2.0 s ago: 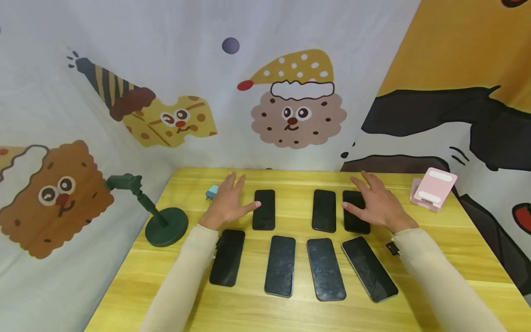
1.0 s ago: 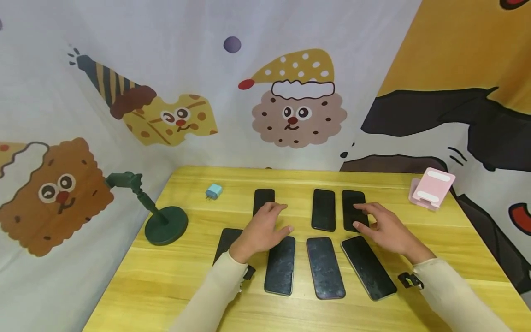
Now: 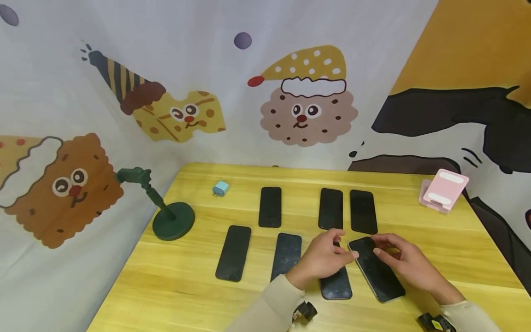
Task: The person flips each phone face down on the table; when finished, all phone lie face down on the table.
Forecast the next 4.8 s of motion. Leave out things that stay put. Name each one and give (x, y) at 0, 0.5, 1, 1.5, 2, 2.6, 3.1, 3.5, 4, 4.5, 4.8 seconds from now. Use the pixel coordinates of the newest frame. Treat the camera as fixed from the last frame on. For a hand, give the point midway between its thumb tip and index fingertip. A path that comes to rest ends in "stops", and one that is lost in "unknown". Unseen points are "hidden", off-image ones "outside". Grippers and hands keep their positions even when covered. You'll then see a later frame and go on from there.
white smartphone: (377, 269) (377, 269) (377, 267) (375, 265) (379, 265) (387, 267) (387, 264) (383, 263) (377, 267) stops
left hand: (354, 244) (363, 256) (361, 256) (363, 250) (376, 255) (376, 258) (373, 255) (373, 256) (371, 258) (367, 256) (366, 256)
right hand: (374, 245) (381, 252) (380, 252) (375, 254) (374, 253) (388, 255) (392, 251) (390, 251) (383, 255) stops

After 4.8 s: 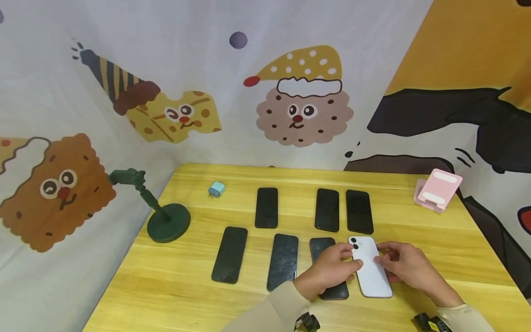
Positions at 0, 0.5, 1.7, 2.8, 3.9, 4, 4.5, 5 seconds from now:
pink smartphone: (329, 268) (329, 268) (329, 269) (328, 266) (339, 258) (339, 257) (334, 259) (332, 264)
left hand: (363, 256) (343, 254) (319, 254) (328, 250) (331, 254) (332, 255) (325, 251) (323, 252)
right hand: (379, 255) (361, 249) (339, 254) (329, 252) (343, 244) (342, 242) (344, 245) (340, 254)

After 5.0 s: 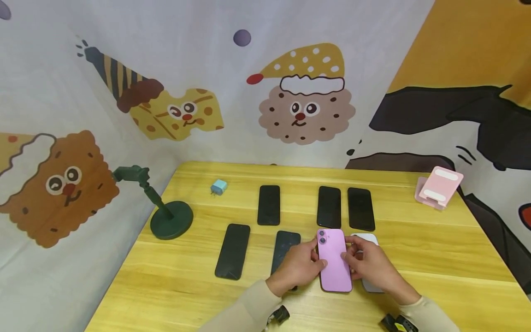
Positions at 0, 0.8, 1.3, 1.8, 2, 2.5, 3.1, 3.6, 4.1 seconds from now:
teal smartphone: (285, 259) (285, 259) (285, 259) (285, 259) (285, 261) (284, 259) (289, 257) (298, 258) (306, 257)
left hand: (325, 249) (325, 252) (311, 244) (280, 244) (278, 244) (273, 241) (284, 244) (299, 243) (304, 251)
right hand: (343, 250) (344, 250) (331, 239) (305, 244) (300, 248) (298, 249) (294, 250) (299, 244) (306, 244)

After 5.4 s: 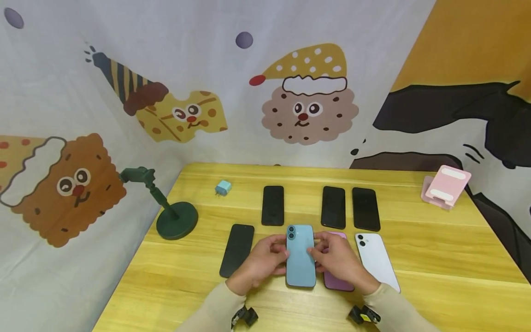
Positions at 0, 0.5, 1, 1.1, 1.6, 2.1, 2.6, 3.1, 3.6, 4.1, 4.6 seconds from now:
black smartphone: (236, 250) (236, 250) (236, 250) (236, 250) (236, 250) (236, 250) (238, 251) (237, 249) (245, 249) (253, 248) (256, 248)
left hand: (291, 246) (292, 245) (291, 247) (291, 247) (263, 238) (229, 235) (230, 236) (228, 234) (243, 234) (255, 235) (254, 235)
right hand: (310, 245) (308, 249) (310, 248) (310, 247) (285, 235) (259, 235) (251, 240) (248, 242) (247, 240) (255, 234) (259, 237)

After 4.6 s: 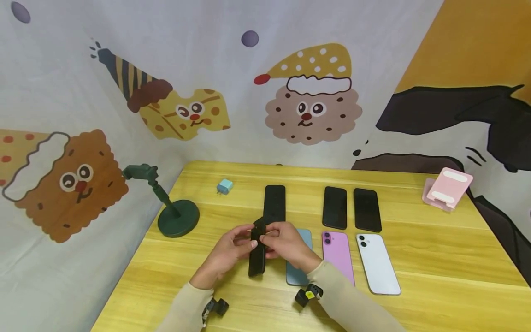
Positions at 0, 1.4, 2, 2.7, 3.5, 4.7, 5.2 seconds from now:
black smartphone: (258, 247) (257, 254) stops
black smartphone: (275, 205) (275, 205) (275, 205) (275, 205) (275, 205) (279, 204) (288, 206)
left hand: (256, 234) (252, 246) (255, 254) (260, 221) (266, 200) (279, 198) (292, 205)
right hand: (261, 235) (268, 241) (270, 244) (278, 223) (284, 201) (283, 199) (292, 198)

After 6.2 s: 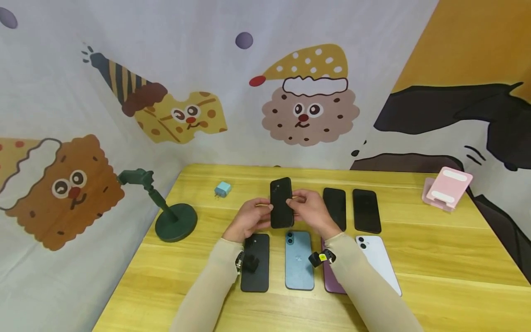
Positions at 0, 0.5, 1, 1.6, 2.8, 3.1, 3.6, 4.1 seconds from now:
black smartphone: (281, 203) (277, 207) (274, 211) stops
black smartphone: (335, 208) (335, 208) (335, 208) (335, 208) (334, 209) (334, 209) (328, 206) (320, 206)
left hand: (274, 204) (267, 206) (266, 207) (269, 202) (323, 210) (324, 209) (320, 206) (320, 203)
right hand: (289, 198) (288, 204) (286, 208) (292, 206) (343, 201) (344, 202) (336, 202) (324, 201)

